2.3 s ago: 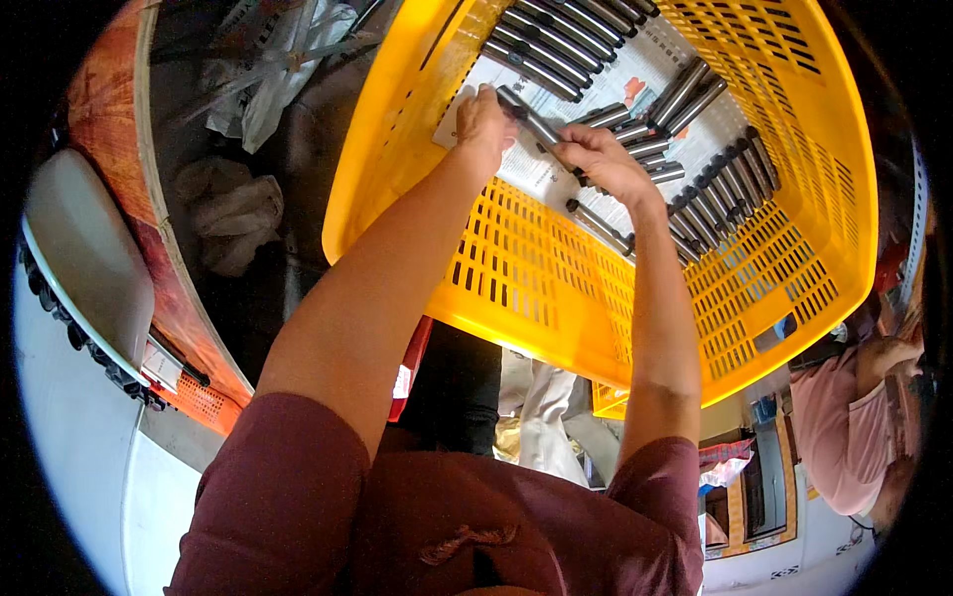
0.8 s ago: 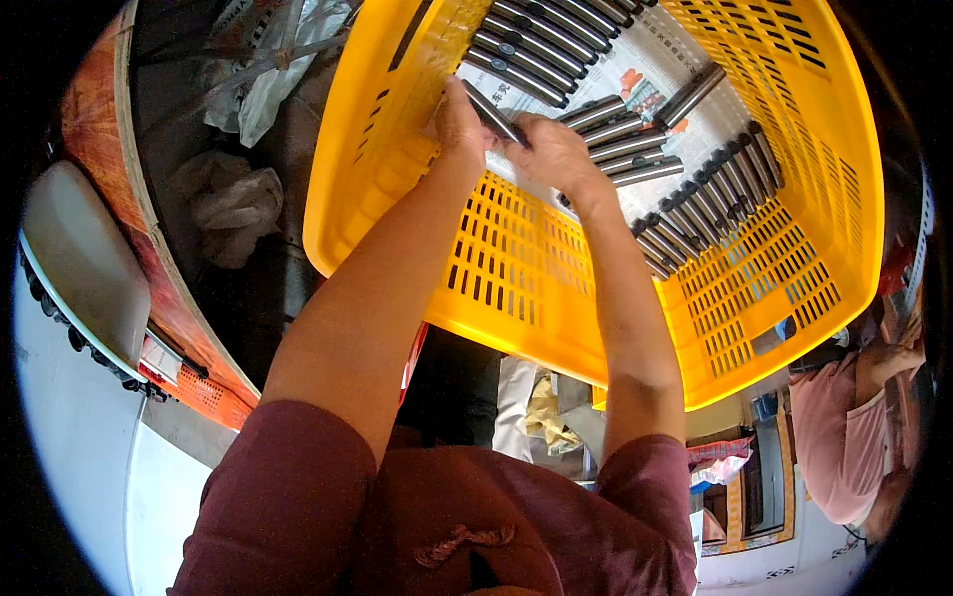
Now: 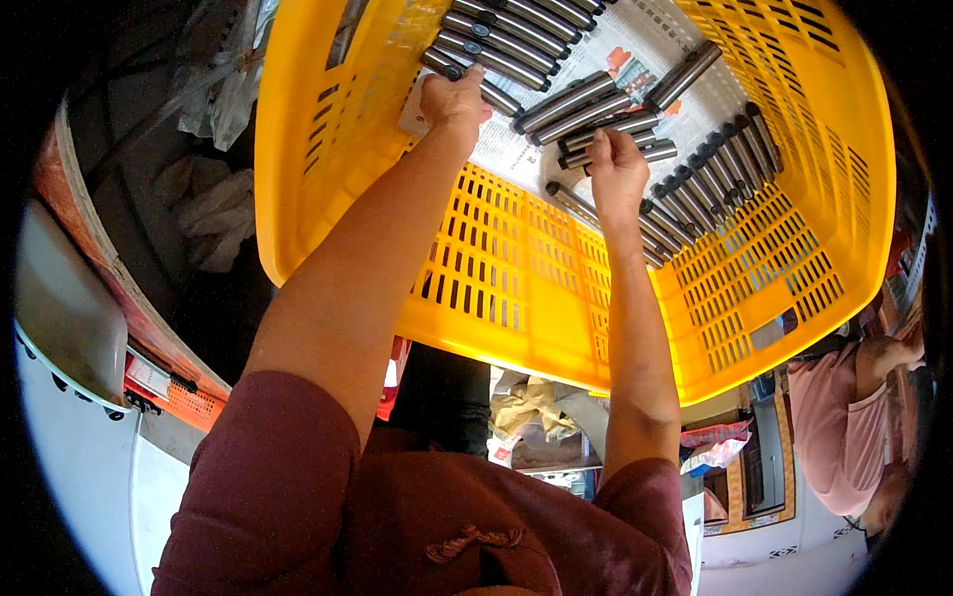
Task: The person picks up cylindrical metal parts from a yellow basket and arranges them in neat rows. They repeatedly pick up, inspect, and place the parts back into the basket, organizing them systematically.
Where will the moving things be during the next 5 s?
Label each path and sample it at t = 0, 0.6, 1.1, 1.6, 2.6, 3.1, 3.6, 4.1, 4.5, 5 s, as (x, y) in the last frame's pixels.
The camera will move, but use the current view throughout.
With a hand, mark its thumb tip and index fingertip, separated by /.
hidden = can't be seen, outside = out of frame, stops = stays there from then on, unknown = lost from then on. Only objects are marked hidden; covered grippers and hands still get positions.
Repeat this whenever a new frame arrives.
steel tube with black cap: (563, 101) (574, 118) (504, 145) (481, 109) (477, 94) stops
steel tube with black cap: (581, 118) (581, 118) (581, 118) (581, 118) (581, 118) (572, 126) (448, 132) (466, 115) stops
left hand: (479, 70)/(462, 83) (489, 71)/(474, 79) (431, 72)/(433, 89) (475, 84)/(468, 96) (469, 89)/(465, 91) (473, 95)/(462, 101) (489, 122)/(490, 125) (457, 112)/(454, 120) (449, 95)/(446, 100) (462, 96)/(457, 101)
right hand: (598, 134)/(597, 137) (565, 117)/(574, 139) (525, 174)/(540, 148) (509, 140)/(527, 123) (536, 122)/(543, 110) (556, 120)/(575, 140) (477, 160)/(487, 140) (511, 147)/(531, 150) (505, 133)/(514, 138) (569, 143)/(573, 154)

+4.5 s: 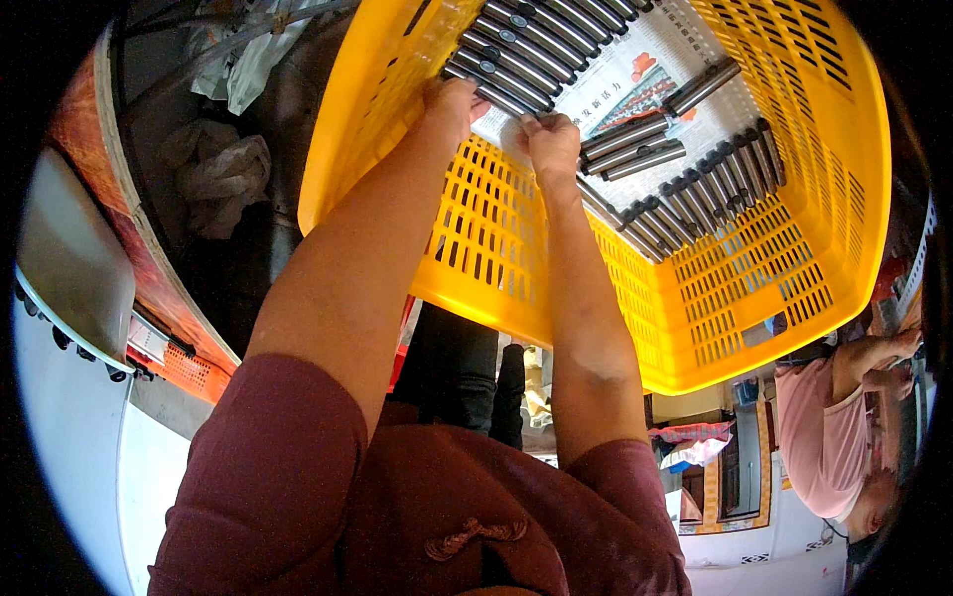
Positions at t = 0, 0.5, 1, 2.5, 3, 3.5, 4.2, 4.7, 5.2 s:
steel tube with black cap: (624, 133) (632, 135) (608, 138) (473, 112) stops
left hand: (476, 77)/(470, 82) (488, 79)/(481, 83) (475, 236)/(494, 210) (291, 305)/(289, 274) (339, 183)/(328, 129) (348, 180)/(338, 127) stops
right hand: (526, 119)/(533, 125) (586, 134)/(588, 145) (581, 147)/(598, 166) (571, 81)/(601, 73) (564, 110)/(590, 94) (525, 161)/(527, 116) (503, 123)/(536, 73) (527, 74)/(554, 35) (531, 56)/(575, 6)

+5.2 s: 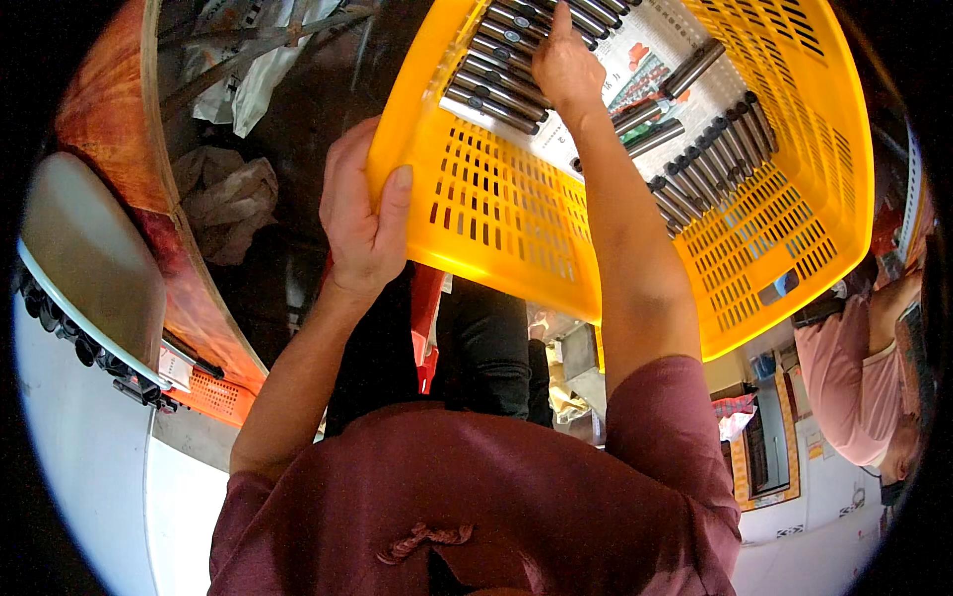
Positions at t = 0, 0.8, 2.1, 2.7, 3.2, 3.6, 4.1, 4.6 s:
steel tube with black cap: (636, 116) (636, 116) (626, 125) (495, 136) (487, 127) (485, 117) (502, 120) (502, 120)
steel tube with black cap: (651, 139) (651, 139) (651, 139) (651, 139) (651, 139) (651, 139) (648, 141) (685, 67)
left hand: (401, 170)/(387, 126) (400, 172)/(383, 129) (387, 164)/(371, 131) (388, 166)/(372, 132) (392, 166)/(377, 132) (386, 167)/(377, 133) (374, 171)/(365, 137) (365, 172)/(352, 142)
right hand: (535, 56)/(570, 7) (566, 26)/outside (581, 132)/(589, 153) (525, 165)/(523, 143) (521, 143)/(537, 154) (486, 133)/(501, 139) (631, 134)/(646, 153) (668, 74)/(681, 67)

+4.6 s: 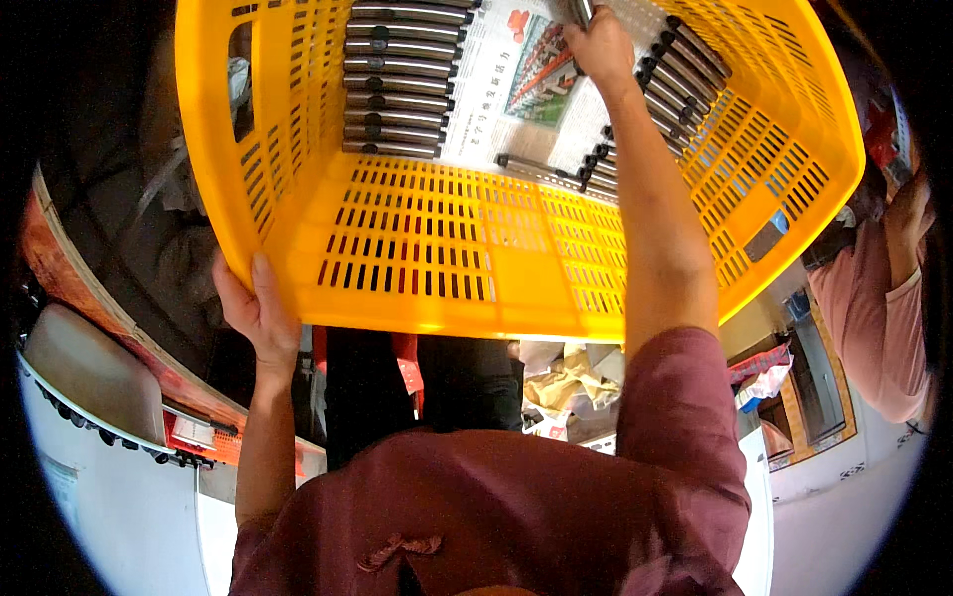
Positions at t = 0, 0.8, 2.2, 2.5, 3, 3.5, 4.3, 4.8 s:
steel tube with black cap: (582, 15) (514, 153) (483, 153) (484, 129) (496, 146) (508, 155) (508, 155) (545, 156)
steel tube with black cap: (576, 7) hidden (510, 110) (522, 112) (538, 113) (543, 106) (562, 108) (556, 108)
steel tube with black cap: (538, 171) (538, 171) (516, 158) (537, 150) (532, 151) (532, 151) (532, 134) (550, 133)
left hand: (254, 261)/(242, 236) (279, 313)/(251, 279) (499, 119)/(506, 135) (503, 140)/(485, 148) (473, 114)/(457, 98) (509, 100)/(510, 93) (473, 124)/(485, 113) (489, 147)/(502, 132)
right hand: (573, 29)/(587, 16) (532, 169)/(527, 151) (501, 162)/(496, 132) (530, 145)/(535, 130) (562, 132)/(566, 115) (569, 120)/(569, 109) (553, 155)/(560, 139) (586, 122)/(584, 112)

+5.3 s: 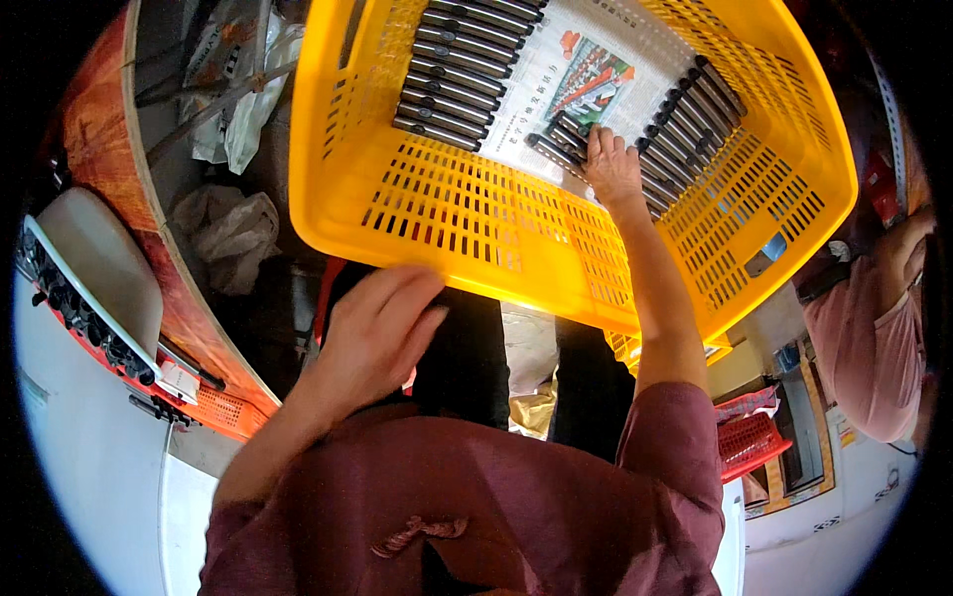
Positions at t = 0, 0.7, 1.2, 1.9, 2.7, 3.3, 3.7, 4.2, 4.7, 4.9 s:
red plastic basket: (748, 444) (748, 444) (748, 444) (622, 265) (710, 135) (734, 178) (776, 176) (776, 176) hidden hidden
left hand: (429, 314)/(437, 281) (342, 424)/(345, 420) (336, 406)/(340, 401) (387, 378)/(385, 366) (349, 398)/(350, 385) (314, 391)/(313, 377) (300, 376)/(297, 360) (308, 370)/(305, 354) (371, 432)/(361, 406) (552, 93)/(548, 78)
right hand: (585, 157)/(595, 123) (547, 150)/(539, 130) (523, 141)/(541, 139) (547, 293)/(551, 275) (716, 207)/(778, 203) (685, 252)/(747, 274) (656, 306)/(693, 305) (614, 272)/(641, 258) (616, 96)/(624, 83) (649, 40)/(649, 29)

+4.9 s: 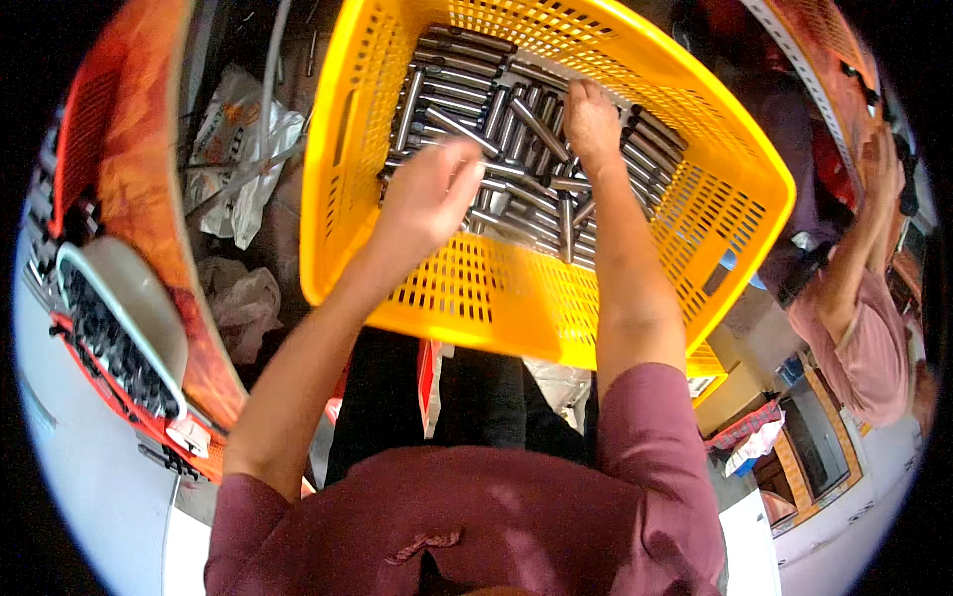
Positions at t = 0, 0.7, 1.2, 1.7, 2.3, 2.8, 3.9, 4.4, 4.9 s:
steel tube with black cap: (539, 128) (539, 128) (539, 128) (539, 128) (526, 109) (551, 80) (550, 82) (550, 82) hidden
steel tube with black cap: (542, 76) (537, 63) (538, 71) (551, 74) (567, 77) hidden hidden hidden hidden
steel tube with black cap: (462, 131) (462, 131) (462, 131) (462, 131) (462, 131) (462, 131) (462, 131) (478, 117) (482, 109)
left hand: (477, 169)/(476, 156) (494, 80)/(492, 78) (485, 75)/(483, 74) (499, 68)/(495, 64) (511, 107)/(509, 94) (500, 60)/(494, 55) (464, 128)/(475, 118) (476, 115)/(477, 109) (484, 119)/(473, 107)
right hand: (574, 97)/(573, 87) (571, 84)/(577, 73) (567, 83)/(567, 71) (568, 80)/(570, 66) (542, 124)/(551, 114) (566, 89)/(581, 92) (542, 114)/(539, 93) (542, 112)/(536, 87) (509, 110)/(525, 86)

